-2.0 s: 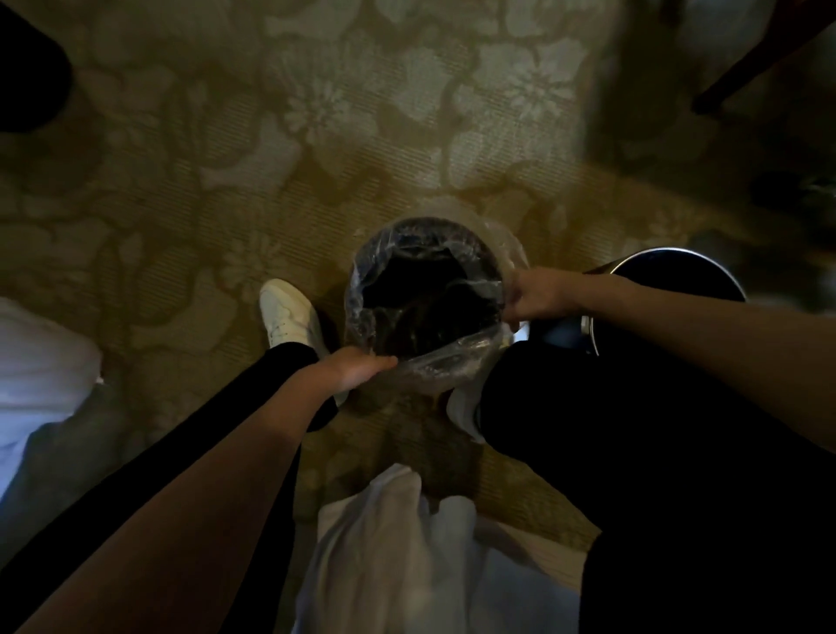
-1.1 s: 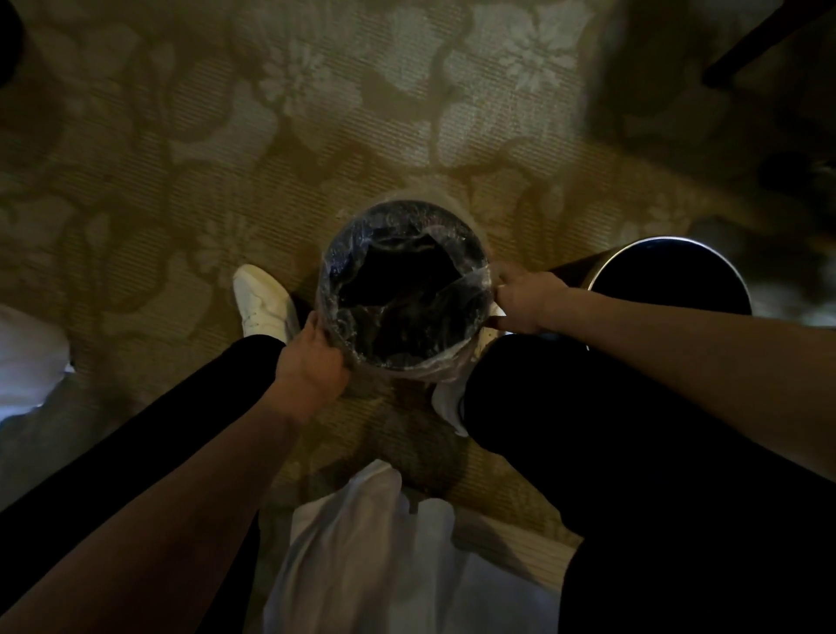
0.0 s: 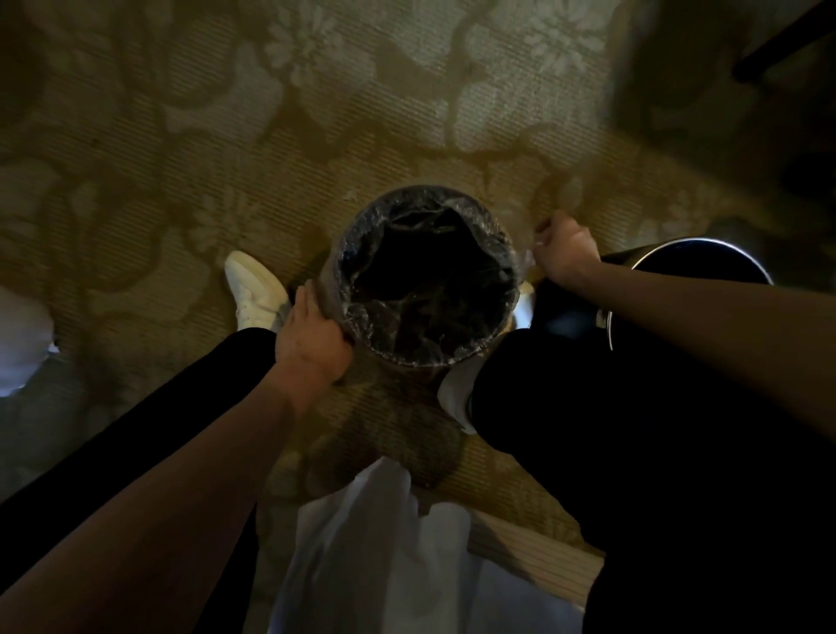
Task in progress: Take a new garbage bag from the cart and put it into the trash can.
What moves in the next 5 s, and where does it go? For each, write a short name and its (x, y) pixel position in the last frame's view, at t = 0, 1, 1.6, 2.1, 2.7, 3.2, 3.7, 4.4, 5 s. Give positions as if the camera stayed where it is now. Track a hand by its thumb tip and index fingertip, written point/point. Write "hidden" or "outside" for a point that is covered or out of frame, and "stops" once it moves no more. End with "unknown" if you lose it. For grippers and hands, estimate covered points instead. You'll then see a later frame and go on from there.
black bin sleeve with chrome rim: (679, 268) (679, 268) (678, 323) (670, 311) outside (428, 306) (444, 302) (436, 254) (427, 263)
left hand: (346, 336)/(325, 316) (430, 242)/(416, 225) (642, 326)/(608, 302) (616, 312)/(621, 319) (728, 313)/(744, 241) (185, 626)/(163, 555) (275, 476)/(292, 441) (312, 360)/(320, 322) (349, 324)/(334, 296)
right hand: (538, 239)/(538, 232) (649, 202)/(625, 237) (769, 405)/(747, 417) (729, 389)/(711, 391) outside (690, 492)/(659, 477) (638, 425)/(608, 437) (586, 326)/(568, 346) (523, 310)/(510, 331)

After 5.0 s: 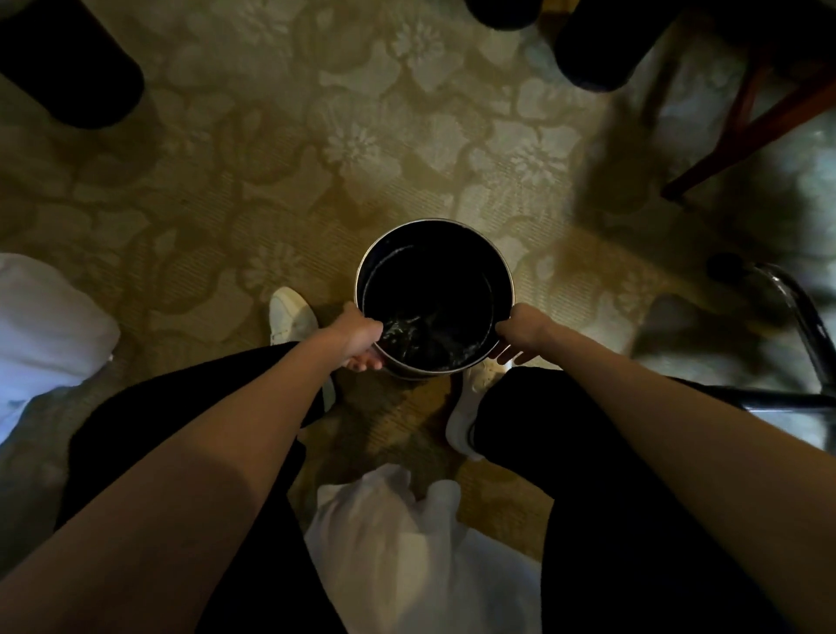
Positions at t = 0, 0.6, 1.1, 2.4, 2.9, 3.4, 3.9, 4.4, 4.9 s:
black bin sleeve with chrome rim: (434, 298) (428, 309) (429, 317) (429, 317) (429, 317) (429, 317) (429, 317) hidden hidden
left hand: (378, 330)/(366, 314) (377, 334)/(360, 324) (382, 291)/(386, 279) (192, 429)/(293, 380) unknown
right hand: (500, 329)/(492, 346) (488, 341)/(483, 356) (495, 305)/(487, 300) (699, 402)/(588, 384) unknown

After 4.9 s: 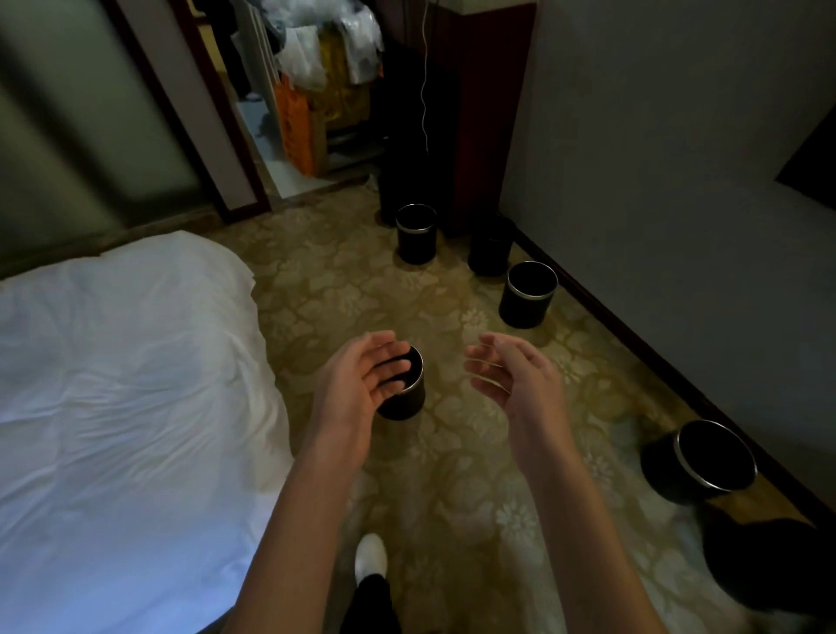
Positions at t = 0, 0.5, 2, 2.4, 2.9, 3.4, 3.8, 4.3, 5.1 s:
left hand: (373, 336)/(397, 334) (336, 214)/(354, 211) (377, 81)/(387, 77) (373, 65)/(382, 60) (327, 36)/(335, 31) (304, 29)/(312, 27) (297, 15)/(304, 17) (291, 9)/(296, 9) (286, 38)/(279, 41)
right hand: (498, 340)/(478, 339) (421, 220)/(408, 222) (424, 82)/(417, 84) (414, 62)/(407, 65) (354, 37)/(350, 41) (334, 27)/(330, 29) (314, 19)/(309, 21) (320, 12)/(315, 14) (288, 37)/(293, 38)

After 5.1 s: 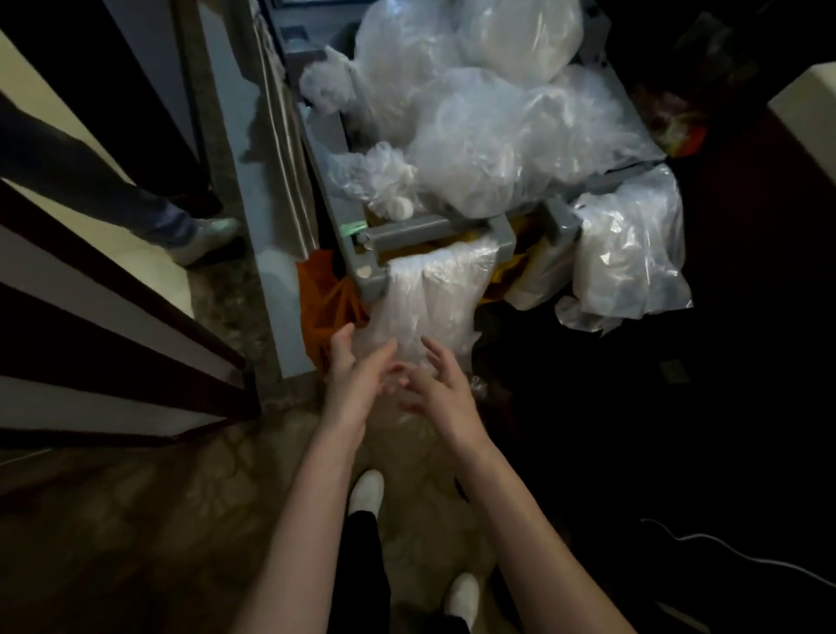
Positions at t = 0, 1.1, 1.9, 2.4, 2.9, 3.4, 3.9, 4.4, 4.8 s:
clear plastic garbage bag: (425, 307) (665, 493) outside outside hidden hidden hidden hidden hidden
left hand: (391, 340)/(357, 317) outside outside unknown
right hand: (404, 363)/(417, 333) outside outside unknown

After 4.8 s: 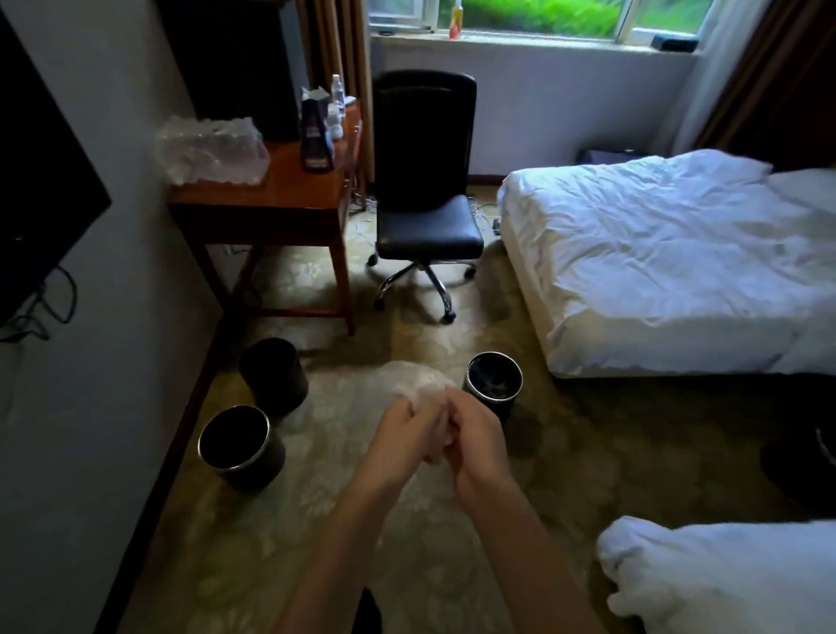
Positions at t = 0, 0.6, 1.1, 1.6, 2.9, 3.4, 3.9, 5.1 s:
clear plastic garbage bag: (405, 390) (273, 262) (157, 254) (145, 268) (213, 360) (238, 412) (252, 409) (293, 413)
left hand: (441, 390)/(453, 433) (313, 263)/(310, 281) (183, 233)/(193, 250) (156, 253)/(169, 265) (193, 358)/(204, 367) (230, 407)/(225, 404) (239, 404)/(244, 403) (280, 419)/(282, 422)
right hand: (441, 395)/(440, 407) (314, 268)/(298, 265) (191, 242)/(182, 246) (165, 257)/(154, 259) (199, 351)/(191, 355) (224, 405)/(220, 408) (237, 403)/(233, 406) (289, 375)/(283, 378)

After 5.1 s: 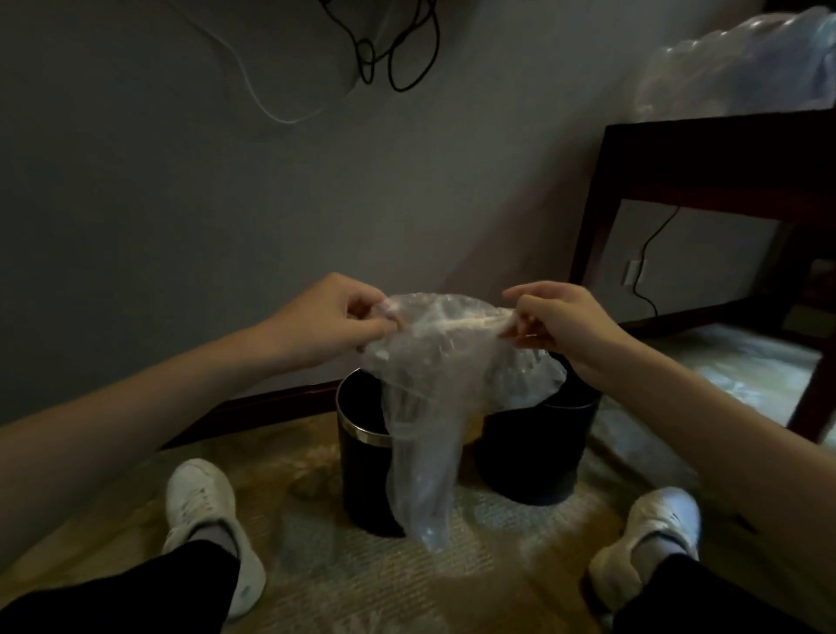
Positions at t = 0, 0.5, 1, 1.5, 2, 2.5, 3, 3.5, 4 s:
clear plastic garbage bag: (441, 373) (410, 303) (398, 269) (399, 325) (382, 373) (402, 371) (412, 386) (385, 358) (359, 339)
left hand: (395, 322)/(393, 334) (373, 235)/(360, 261) (358, 204)/(358, 230) (365, 274)/(359, 299) (358, 334)/(355, 336) (358, 363)/(335, 356) (331, 347)/(330, 344) (335, 349)/(357, 333) (312, 378)/(353, 346)
right hand: (517, 306)/(501, 298) (477, 258)/(465, 246) (469, 237)/(457, 218) (452, 275)/(449, 280) (384, 387)/(400, 340) (439, 320)/(452, 332) (477, 319)/(493, 324) (409, 352)/(412, 358) (373, 354)/(358, 346)

